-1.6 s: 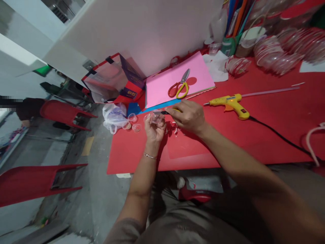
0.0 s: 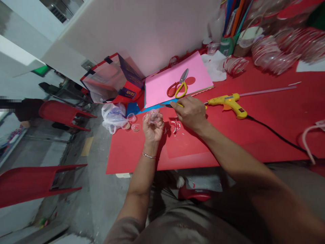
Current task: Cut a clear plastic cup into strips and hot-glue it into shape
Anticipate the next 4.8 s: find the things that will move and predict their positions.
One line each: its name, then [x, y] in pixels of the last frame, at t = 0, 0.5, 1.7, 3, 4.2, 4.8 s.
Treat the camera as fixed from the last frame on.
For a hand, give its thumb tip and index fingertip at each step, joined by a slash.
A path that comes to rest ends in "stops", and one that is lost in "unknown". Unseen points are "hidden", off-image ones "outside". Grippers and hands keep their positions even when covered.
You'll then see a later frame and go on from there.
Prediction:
yellow and black utility knife: [175, 105] [168, 109] [166, 113] [174, 101] [167, 111] [170, 114]
left hand: [147, 112]/[156, 111] [151, 112]/[155, 113] [154, 112]/[155, 111] [153, 112]/[157, 111] [153, 111]/[157, 111] [158, 115]/[158, 112]
right hand: [176, 107]/[170, 103] [172, 112]/[163, 107] [168, 115]/[160, 110] [174, 107]/[169, 99] [168, 115]/[161, 109] [171, 118]/[167, 111]

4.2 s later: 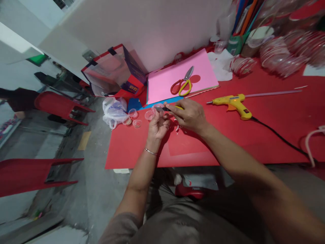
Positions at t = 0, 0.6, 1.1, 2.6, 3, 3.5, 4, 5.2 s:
yellow and black utility knife: [172, 108] [174, 111] [183, 120] [187, 125] [186, 124] [186, 124] [195, 116] [186, 124]
clear plastic cup piece: [159, 110] [161, 112] [168, 116] [173, 116] [171, 117] [170, 117] [166, 116] [169, 117]
left hand: [157, 108]/[161, 108] [163, 112]/[163, 109] [170, 122]/[173, 118] [167, 111]/[175, 115] [170, 117]/[178, 113] [173, 118]/[175, 118] [168, 115]/[173, 114] [176, 119]/[174, 123]
right hand: [173, 113]/[166, 106] [176, 116]/[171, 108] [185, 128]/[182, 117] [188, 131]/[187, 121] [190, 130]/[186, 119] [190, 130]/[186, 119] [197, 125]/[196, 113] [189, 130]/[187, 120]

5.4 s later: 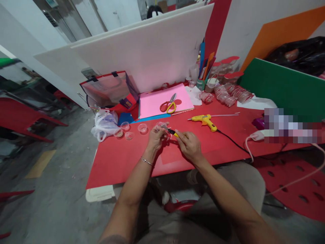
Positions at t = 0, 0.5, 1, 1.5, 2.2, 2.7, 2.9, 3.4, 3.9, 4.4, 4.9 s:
left hand: [166, 128]/[165, 129] [167, 129]/[164, 133] [166, 128]/[164, 130] [166, 128]/[166, 129] [169, 131]/[163, 133] stops

